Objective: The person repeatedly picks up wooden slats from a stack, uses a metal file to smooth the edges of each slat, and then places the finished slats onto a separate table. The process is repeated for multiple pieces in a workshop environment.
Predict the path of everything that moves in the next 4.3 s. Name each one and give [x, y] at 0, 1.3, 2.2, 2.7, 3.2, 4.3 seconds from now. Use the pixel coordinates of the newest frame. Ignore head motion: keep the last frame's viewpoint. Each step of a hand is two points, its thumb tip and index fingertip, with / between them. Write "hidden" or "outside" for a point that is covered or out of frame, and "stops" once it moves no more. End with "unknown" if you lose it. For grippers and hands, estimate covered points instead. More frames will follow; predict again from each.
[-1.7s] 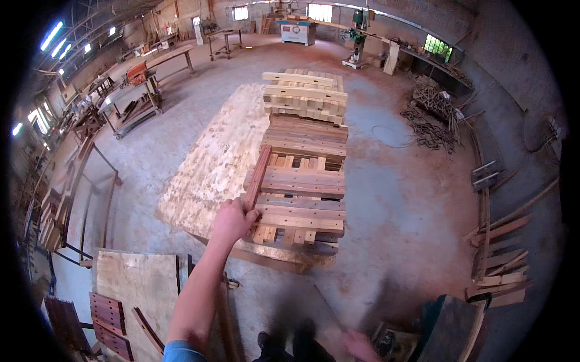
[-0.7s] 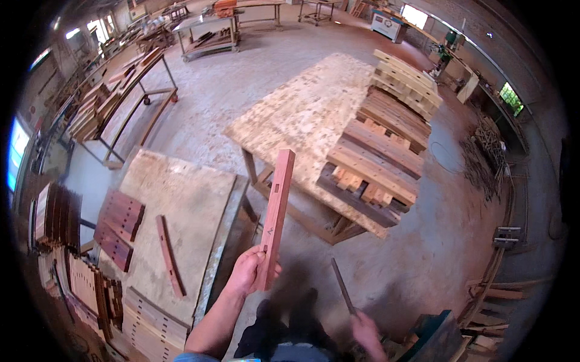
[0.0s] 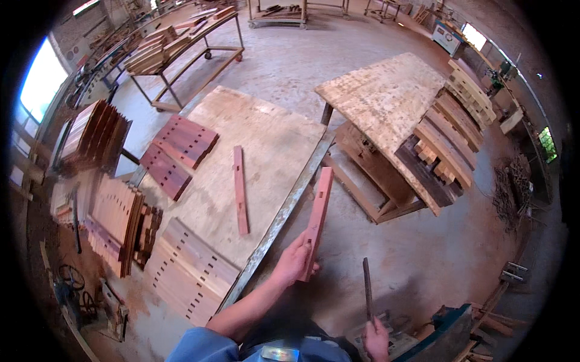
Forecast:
reddish wooden slat with two mortises: [316, 224] [238, 192] [236, 189] [215, 196] [184, 209] outside
long dark file-like stick: [368, 293] [364, 331] [357, 320] [353, 305] [346, 299] outside
left hand: [308, 246]/[312, 231] [245, 226]/[243, 221] [243, 212]/[237, 207] [224, 216]/[227, 219] [199, 222]/[204, 225] outside
right hand: [369, 323]/[368, 321] [341, 354]/[340, 357] [334, 346]/[333, 349] [337, 339]/[337, 337] [335, 334]/[336, 332] outside

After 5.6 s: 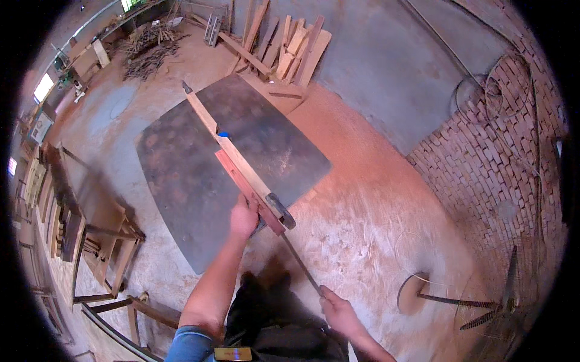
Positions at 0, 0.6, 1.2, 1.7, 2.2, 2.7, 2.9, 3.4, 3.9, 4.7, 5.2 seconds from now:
reddish wooden slat with two mortises: [248, 191] [244, 186] [239, 180] [232, 170] [226, 161] [214, 146] [211, 142] [199, 126] [181, 118] [110, 287] [126, 357]
long dark file-like stick: [304, 267] [303, 261] [295, 255] [286, 242] [275, 226] [257, 205] [252, 198] [236, 177] [207, 173] [195, 241] [144, 279]
left hand: [254, 199]/[248, 198] [252, 197]/[241, 190] [244, 188]/[233, 185] [236, 176]/[227, 176] [227, 166]/[222, 166] [216, 150]/[213, 152] [213, 146]/[210, 147] [201, 128]/[199, 130] [195, 126]/[194, 127] [132, 297]/[126, 291] [137, 355]/[134, 352]
right hand: [323, 301]/[323, 289] [325, 294]/[325, 285] [317, 285]/[316, 276] [308, 273]/[307, 266] [296, 258]/[295, 250] [276, 238]/[277, 226] [269, 232]/[271, 223] [250, 212]/[252, 206] [231, 202]/[232, 195] [225, 258]/[227, 251] [154, 285]/[162, 276]

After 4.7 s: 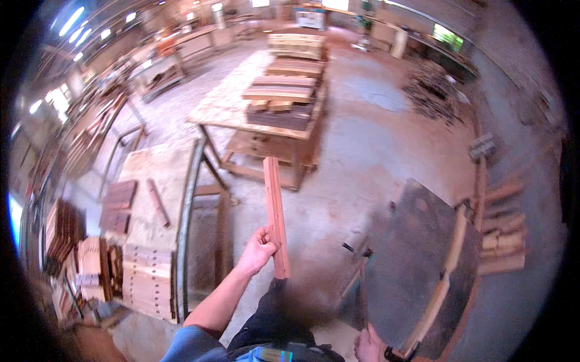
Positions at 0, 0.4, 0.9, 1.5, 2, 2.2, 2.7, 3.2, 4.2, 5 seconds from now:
reddish wooden slat with two mortises: [276, 216] [176, 215] [130, 235] [114, 237] stops
reddish wooden slat with two mortises: [158, 203] [158, 203] [158, 203] [158, 203] [158, 203] [158, 203] [158, 203] [159, 198] [156, 208] [151, 216]
long dark file-like stick: [363, 296] [301, 252] [267, 206] [233, 182] [219, 180] [214, 180] [212, 184] [223, 188] [246, 194] [232, 191]
left hand: [276, 244]/[276, 231] [185, 230]/[185, 223] [139, 237]/[136, 240] [124, 239]/[121, 244] [123, 239]/[121, 244] [123, 240]/[122, 244] [121, 240]/[121, 245] [168, 210]/[165, 214] [154, 217]/[164, 216] [153, 224]/[160, 219]
right hand: [362, 331]/[363, 325] [310, 276]/[317, 275] [282, 219]/[290, 224] [244, 185]/[252, 191] [229, 180]/[235, 186] [221, 180]/[229, 187] [217, 182]/[225, 185] [231, 191]/[235, 190] [266, 199]/[264, 199] [249, 198]/[251, 201]

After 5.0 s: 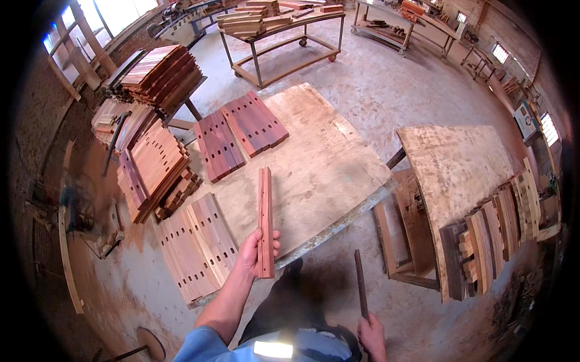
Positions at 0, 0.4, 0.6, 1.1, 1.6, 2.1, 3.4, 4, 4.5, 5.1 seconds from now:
reddish wooden slat with two mortises: [266, 223] [271, 216] [287, 222] [299, 229] [303, 233] [303, 231] [305, 232] [251, 178] [200, 153] [198, 155]
long dark file-like stick: [361, 287] [367, 268] [344, 242] [331, 234] [334, 236] [334, 235] [333, 236] [343, 238] [357, 237] [359, 237]
left hand: [259, 229]/[272, 229] [268, 227]/[278, 226] [288, 234]/[296, 231] [302, 243]/[306, 242] [218, 182]/[207, 175] [212, 182]/[206, 178] [242, 195]/[238, 190] [256, 198]/[258, 202] [209, 171]/[204, 170] [204, 164]/[198, 164]
right hand: [362, 319]/[359, 318] [348, 308]/[353, 307] [325, 286]/[330, 284] [314, 272]/[321, 272] [317, 273]/[322, 274] [318, 273]/[318, 275] [320, 272]/[315, 274] [332, 273]/[326, 279] [347, 267]/[341, 276] [350, 265]/[344, 275]

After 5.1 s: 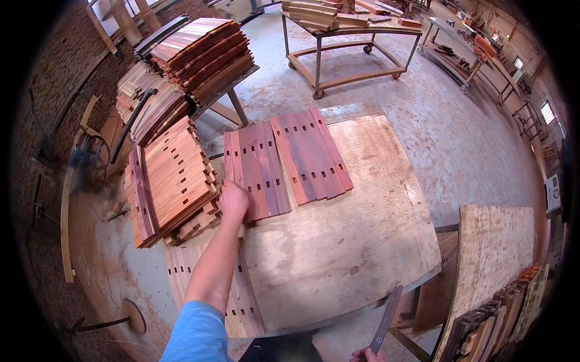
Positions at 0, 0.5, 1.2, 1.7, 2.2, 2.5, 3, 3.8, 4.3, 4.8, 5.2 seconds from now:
long dark file-like stick: [386, 321] [387, 319] [391, 318] [385, 328] [382, 334] [381, 338] [375, 344] [378, 338] stops
left hand: [235, 188]/[228, 185] [242, 188]/[232, 185] [252, 235]/[232, 215] [162, 227]/[137, 211] [162, 224]/[142, 216] [154, 225]/[157, 224] [151, 226]/[156, 226] [145, 229]/[152, 231] [150, 228]/[156, 228] [150, 226]/[157, 227] [155, 224]/[157, 222]
right hand: [367, 347]/[357, 352] [368, 346]/[358, 352] [370, 348]/[360, 353] [364, 354]/[356, 358] outside outside outside outside stops

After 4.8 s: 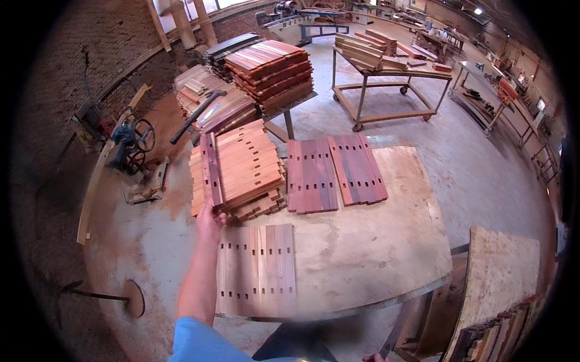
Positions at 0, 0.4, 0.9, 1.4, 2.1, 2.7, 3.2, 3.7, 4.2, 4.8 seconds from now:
long dark file-like stick: [397, 329] [397, 330] [393, 332] [399, 338] [402, 348] [403, 337] [403, 333] [399, 331] stops
left hand: [209, 202]/[214, 204] [214, 201]/[215, 201] [210, 203]/[210, 202] [298, 262]/[295, 246] [296, 216]/[293, 199] [293, 211]/[295, 192] [296, 218]/[296, 191] [296, 217]/[296, 192] [309, 220]/[300, 200] [312, 217]/[298, 194]
right hand: [376, 353]/[368, 357] [378, 353]/[366, 358] [374, 354]/[364, 358] [380, 360]/outside outside [382, 357]/[371, 361] [382, 353]/[371, 358] [379, 352]/[370, 356] [378, 350]/[369, 355] [379, 347]/[370, 352]

